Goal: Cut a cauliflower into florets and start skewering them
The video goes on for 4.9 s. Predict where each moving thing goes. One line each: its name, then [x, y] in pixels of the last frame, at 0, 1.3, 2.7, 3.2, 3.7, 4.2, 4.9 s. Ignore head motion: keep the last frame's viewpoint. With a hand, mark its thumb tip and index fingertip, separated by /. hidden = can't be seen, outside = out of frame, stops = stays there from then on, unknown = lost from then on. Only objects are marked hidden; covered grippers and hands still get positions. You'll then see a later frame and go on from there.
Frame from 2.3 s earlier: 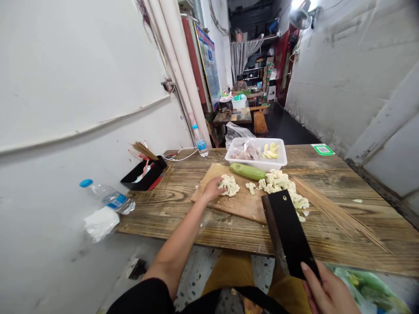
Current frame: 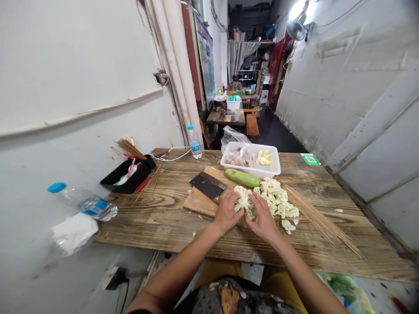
large cauliflower chunk: [244, 201] [264, 190] [252, 194] [245, 197] [241, 193] [241, 197] [241, 189]
cauliflower floret with stem: hidden [244, 200] [232, 181] stops
broad cauliflower floret: hidden hidden hidden hidden [254, 202] [252, 205] [247, 210]
left hand: [242, 207]/[243, 199] [247, 195]/[248, 190] [253, 206]/[251, 186] [244, 204]/[247, 195] [232, 191]/[234, 184] [235, 195]/[240, 188] [238, 193]/[241, 185]
right hand: [248, 214]/[249, 195] [269, 198]/[267, 184] [255, 201]/[259, 186] [253, 203]/[249, 191] [257, 196]/[254, 189] [245, 200]/[242, 191] [249, 192]/[244, 187]

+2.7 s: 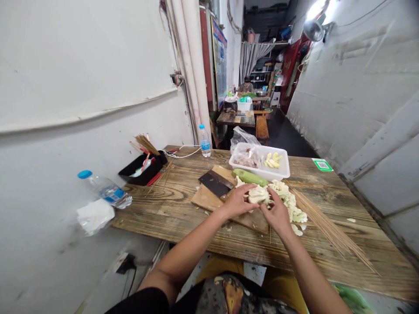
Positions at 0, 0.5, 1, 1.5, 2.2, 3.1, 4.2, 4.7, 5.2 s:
large cauliflower chunk: [259, 194] [252, 198] [248, 193] [248, 197] [248, 190] [250, 192] [256, 194] [254, 193] [251, 195]
broad cauliflower floret: hidden hidden [260, 204] [258, 206] [253, 210] stops
left hand: [259, 207]/[259, 187] [250, 204]/[254, 196] [239, 191]/[241, 184] [242, 195]/[247, 188] [245, 193]/[248, 186] [246, 190]/[253, 190] [253, 191]/[252, 183] [255, 201]/[258, 187] [251, 201]/[255, 195]
right hand: [261, 202]/[266, 187] [259, 204]/[256, 192] [264, 197]/[261, 191] [252, 200]/[249, 192] [256, 193]/[251, 188] [255, 191]/[253, 190] [261, 193]/[257, 188] [258, 194]/[255, 191] [254, 198]/[250, 193]

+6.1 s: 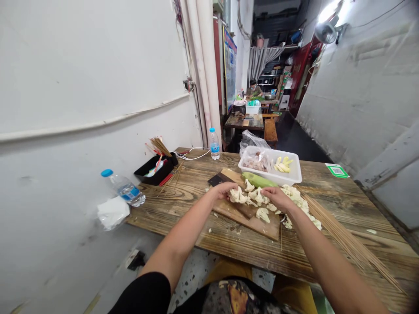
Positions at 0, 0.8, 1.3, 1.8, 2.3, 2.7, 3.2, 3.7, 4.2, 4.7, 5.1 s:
black cleaver: [221, 181] [221, 181] [221, 181] [224, 187] [234, 178] [226, 208] [213, 205] [211, 201] [219, 204] [217, 206] [213, 206]
large cauliflower chunk: [238, 195] [237, 203] [240, 193] [214, 196] [219, 193] [216, 195] [218, 194] [215, 196] stops
left hand: [241, 191]/[240, 193] [247, 200]/[242, 200] [241, 188]/[242, 190] [214, 194]/[216, 188] [221, 192]/[221, 187] [213, 201]/[214, 192] [213, 200]/[217, 195] [212, 200]/[217, 194] [209, 200]/[215, 193] [212, 200]/[214, 195] [212, 201]/[214, 197]
right hand: [258, 190]/[263, 197] [259, 195]/[258, 197] [242, 198]/[240, 197] [237, 204]/[233, 200] [246, 197]/[249, 196] [252, 234]/[252, 233] [245, 227]/[247, 230] [245, 220]/[247, 221] [247, 221]/[249, 223] [248, 227]/[250, 230] [247, 226]/[249, 229]

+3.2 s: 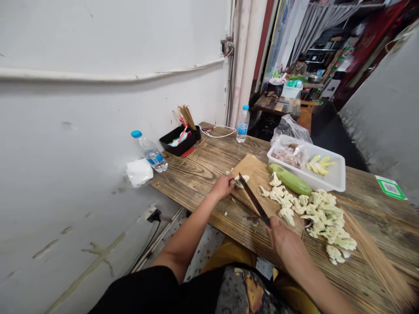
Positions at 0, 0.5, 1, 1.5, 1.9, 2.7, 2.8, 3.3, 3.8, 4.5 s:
black cleaver: [255, 201] [256, 198] [260, 202] [259, 205] [257, 204] [255, 201] [257, 203] [288, 215] [317, 222] [262, 208]
left hand: [233, 185]/[239, 182] [232, 186]/[239, 181] [229, 184]/[237, 179] [232, 185]/[235, 181] [232, 186]/[235, 183] [230, 186]/[233, 183] [230, 186]/[232, 183] [235, 185]/[243, 180] [266, 182]/[270, 171] [235, 184]/[234, 181]
right hand: [268, 225]/[269, 228] [270, 218]/[270, 219] [272, 219]/[273, 222] [273, 227]/[274, 230] [272, 226]/[272, 229] [268, 222]/[268, 223] [270, 221]/[270, 222] [302, 241]/[301, 243] [321, 256]/[320, 260] [274, 234]/[275, 238]

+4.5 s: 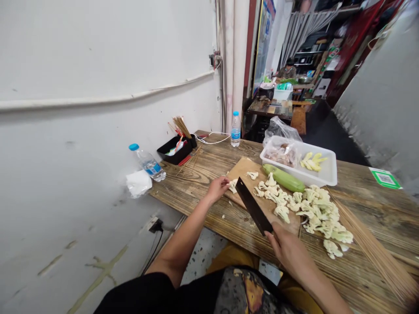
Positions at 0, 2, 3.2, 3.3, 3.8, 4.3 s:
black cleaver: [255, 208] [265, 199] [310, 216] [311, 217] [323, 223] [358, 230]
small cauliflower floret: [233, 185] [225, 181] [238, 179] [242, 178] [247, 177] [251, 178]
left hand: [230, 187]/[230, 184] [224, 183]/[222, 176] [241, 177]/[241, 174] [244, 176]/[244, 171] [244, 176]/[245, 172] [249, 175]/[251, 171]
right hand: [268, 232]/[269, 235] [274, 214]/[278, 224] [317, 247]/[318, 258] [318, 249]/[318, 260] [329, 256]/[331, 268] [360, 266]/[359, 281]

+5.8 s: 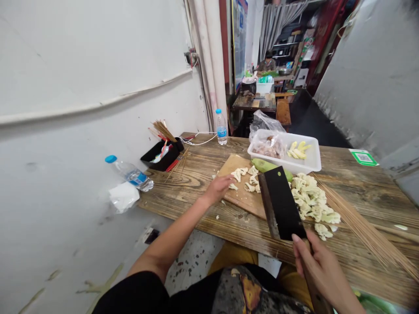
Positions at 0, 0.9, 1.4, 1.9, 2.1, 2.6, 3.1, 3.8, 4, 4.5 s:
black cleaver: [282, 206] [246, 200] [245, 200] [244, 198] [250, 200] [248, 203] [250, 204] [257, 203] [292, 202] [396, 245]
left hand: [230, 184]/[236, 182] [227, 186]/[231, 180] [228, 185]/[232, 179] [228, 186]/[232, 180] [229, 183]/[234, 178] [232, 184]/[233, 180] [231, 184]/[233, 179] [226, 181]/[230, 173] [234, 185]/[237, 175] [255, 174]/[260, 168]
right hand: [291, 238]/[296, 249] [259, 219]/[261, 222] [258, 220]/[258, 219] [256, 212]/[257, 215] [262, 210]/[268, 217] [258, 216]/[259, 221] [261, 217]/[264, 222] [270, 219]/[276, 226] [304, 230]/[308, 242] [403, 291]/[400, 305]

